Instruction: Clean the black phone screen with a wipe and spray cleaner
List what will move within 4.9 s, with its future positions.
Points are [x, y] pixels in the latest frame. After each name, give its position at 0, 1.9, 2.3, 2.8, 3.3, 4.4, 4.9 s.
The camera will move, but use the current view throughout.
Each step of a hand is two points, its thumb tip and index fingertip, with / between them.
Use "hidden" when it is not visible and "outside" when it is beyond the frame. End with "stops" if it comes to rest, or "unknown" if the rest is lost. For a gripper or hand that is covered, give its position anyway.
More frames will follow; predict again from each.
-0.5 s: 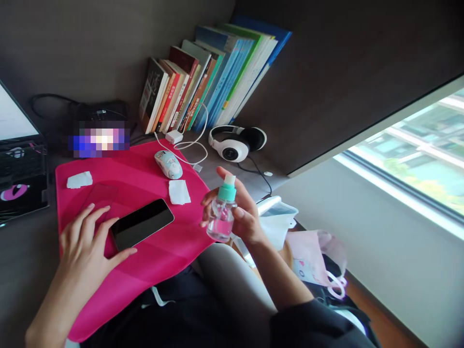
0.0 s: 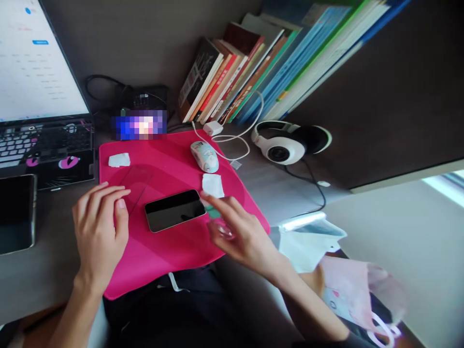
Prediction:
clear spray bottle with green cap: [220, 218] [270, 179] stops
white square wipe: [212, 186] [212, 186] [210, 184] [195, 212] [194, 210] [189, 211] [180, 207]
left hand: [125, 206]/[133, 194] [143, 211]/[149, 200] [160, 219]/[157, 199] [165, 232]/[157, 197] [163, 231]/[157, 199] [163, 230]/[157, 196] [165, 228]/[157, 194]

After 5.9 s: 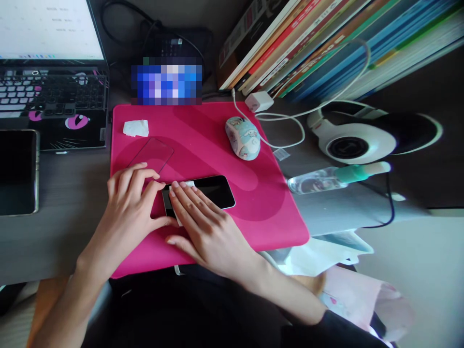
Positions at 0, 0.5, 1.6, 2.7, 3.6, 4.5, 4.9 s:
white square wipe: [180, 196] [172, 187] [212, 202] [229, 193] [186, 176] [195, 197] [195, 171]
left hand: [168, 214]/[164, 189] [158, 210]/[160, 182] [163, 211]/[167, 182] [166, 211]/[166, 182] [161, 208]/[165, 178] [164, 208]/[165, 179] [165, 207]/[164, 179]
right hand: [167, 239]/[168, 197] [154, 230]/[159, 190] [206, 241]/[200, 202] [212, 228]/[223, 185] [163, 230]/[170, 181] [185, 249]/[181, 203] [175, 216]/[179, 176]

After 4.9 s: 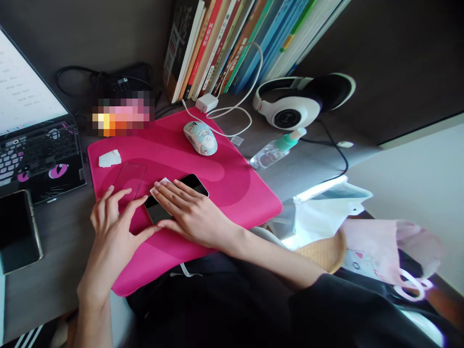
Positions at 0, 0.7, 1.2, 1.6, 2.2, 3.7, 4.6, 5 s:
white square wipe: [162, 186] [186, 181] [201, 180] [214, 180] hidden [218, 170] stops
clear glass screen protector: [130, 182] [130, 182] [130, 182] [130, 182] [128, 190] [175, 208] [178, 203] [177, 201]
left hand: [153, 222]/[145, 198] [154, 224]/[144, 200] [155, 226]/[145, 202] [130, 213]/[117, 188] [123, 214]/[116, 197] [146, 215]/[150, 200] [166, 227]/[147, 199] [167, 226]/[147, 200]
right hand: [158, 227]/[154, 192] [186, 204]/[175, 177] [231, 197]/[211, 183] [217, 189]/[203, 165] [212, 191]/[203, 167] [201, 212]/[185, 180] [199, 205]/[181, 172] [199, 204]/[182, 170]

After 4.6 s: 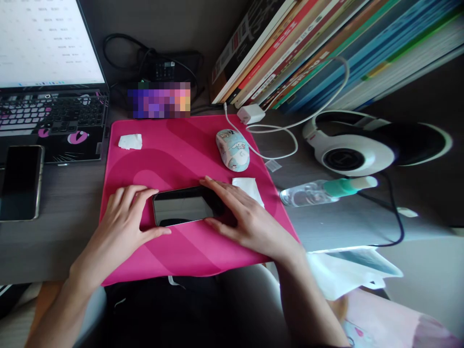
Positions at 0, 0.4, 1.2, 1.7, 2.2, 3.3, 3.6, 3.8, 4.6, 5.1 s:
right hand: [210, 218]/[204, 176] [210, 217]/[206, 174] [210, 217]/[209, 173] [213, 217]/[209, 177] [213, 216]/[209, 176] [212, 216]/[203, 182] stops

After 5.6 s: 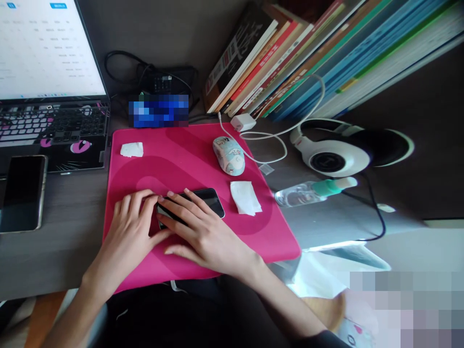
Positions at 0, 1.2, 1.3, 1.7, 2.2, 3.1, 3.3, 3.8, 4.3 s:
white square wipe: [245, 197] [246, 192] [246, 189] [217, 202] [203, 191] [190, 202] [187, 197] [183, 213] [172, 206]
right hand: [163, 251]/[158, 219] [243, 214]/[236, 188] [248, 210]/[237, 188] [217, 232]/[210, 207] [200, 220]/[193, 190] [193, 231]/[184, 201] [186, 230]/[178, 198] [182, 256]/[177, 220] [170, 252]/[167, 211]

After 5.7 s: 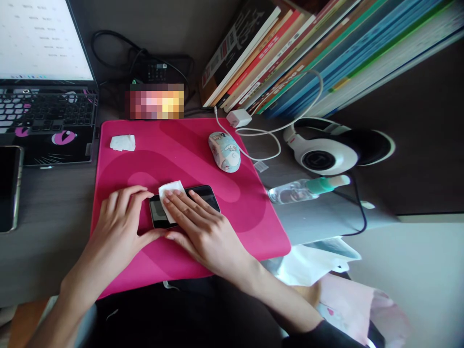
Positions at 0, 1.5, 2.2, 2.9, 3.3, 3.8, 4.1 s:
white square wipe: [172, 198] [163, 213] [180, 197] [213, 202] [236, 179] [243, 190] [243, 190]
left hand: [163, 230]/[153, 195] [152, 228]/[153, 198] [165, 228]/[154, 195] [165, 228]/[151, 194] [165, 227]/[161, 188] [162, 227]/[169, 204] [158, 228]/[171, 207]
right hand: [168, 234]/[163, 202] [160, 275]/[156, 227] [177, 231]/[171, 200] [227, 218]/[209, 206] [229, 200]/[210, 182] [198, 208]/[189, 186] [196, 206]/[189, 185]

